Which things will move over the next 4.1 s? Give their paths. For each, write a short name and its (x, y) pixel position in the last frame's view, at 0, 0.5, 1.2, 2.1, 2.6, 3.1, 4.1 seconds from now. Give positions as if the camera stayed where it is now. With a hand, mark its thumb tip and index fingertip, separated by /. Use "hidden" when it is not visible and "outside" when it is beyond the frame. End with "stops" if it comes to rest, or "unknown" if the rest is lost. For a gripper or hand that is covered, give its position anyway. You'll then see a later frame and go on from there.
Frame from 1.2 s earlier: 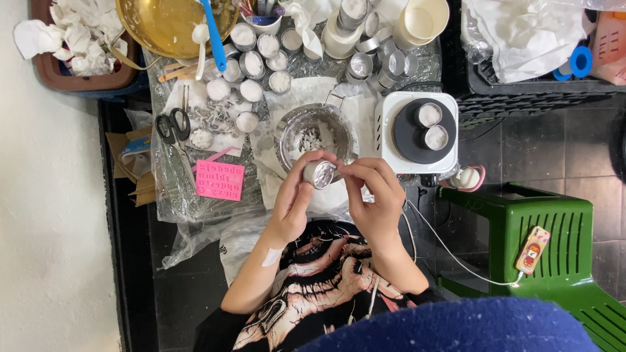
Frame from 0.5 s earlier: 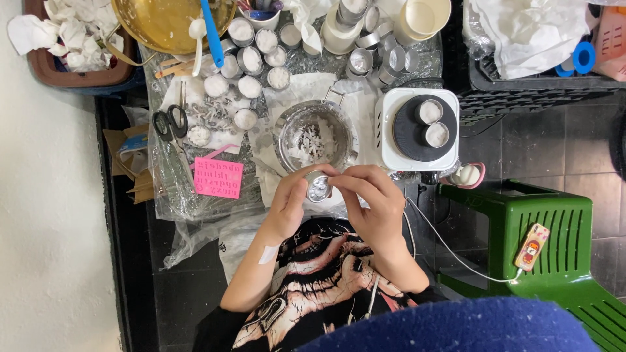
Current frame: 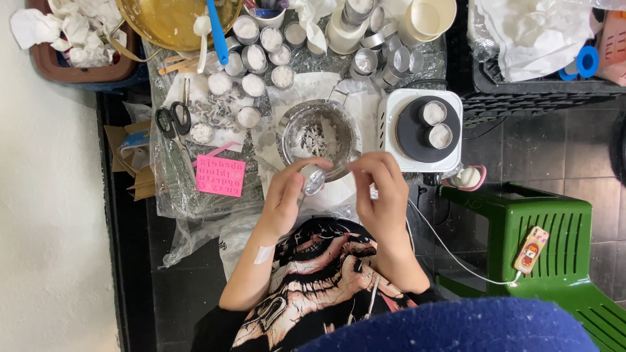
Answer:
small aluminum tealight cup: (312, 180) (317, 168) (317, 170) (314, 170) (310, 168) (297, 148) (317, 164)
thin metal pick tool: hidden (345, 160) (334, 163) (326, 184) (329, 179) (342, 172) (331, 177)
left hand: (297, 171)/(326, 165) (322, 185)/(313, 146) (322, 187)/(313, 151) (321, 186)/(311, 151) (317, 182)/(309, 149) (304, 154)/(301, 133) (325, 179)/(318, 148)
right hand: (356, 171)/(353, 164) (347, 162)/(350, 158) (336, 172)/(332, 156) (335, 185)/(334, 180) (343, 179)/(340, 174) (345, 176)/(343, 172) (337, 181)/(338, 175)

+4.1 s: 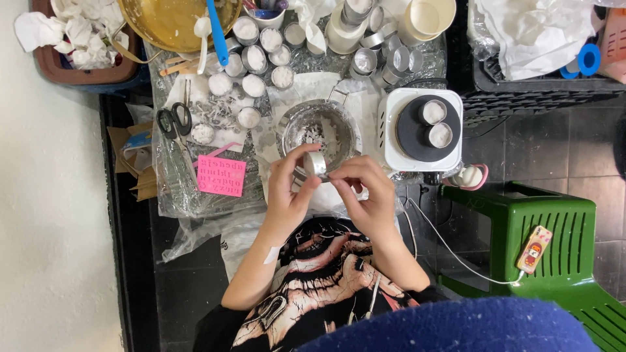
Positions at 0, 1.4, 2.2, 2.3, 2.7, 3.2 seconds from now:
small aluminum tealight cup: (315, 163) (311, 169) (314, 172) (316, 174) (323, 176) (311, 168)
thin metal pick tool: (329, 176) (329, 180) (333, 182) (334, 182) (337, 178) (342, 169)
left hand: (323, 178)/(316, 148) (326, 180)/(310, 149) (328, 191)/(313, 152) (331, 191)/(314, 153) (339, 191)/(320, 156) (328, 181)/(303, 152)
right hand: (335, 180)/(336, 174) (334, 181)/(336, 178) (335, 187)/(336, 183) (337, 186)/(337, 183) (342, 179)/(342, 176) (347, 174)/(344, 167)

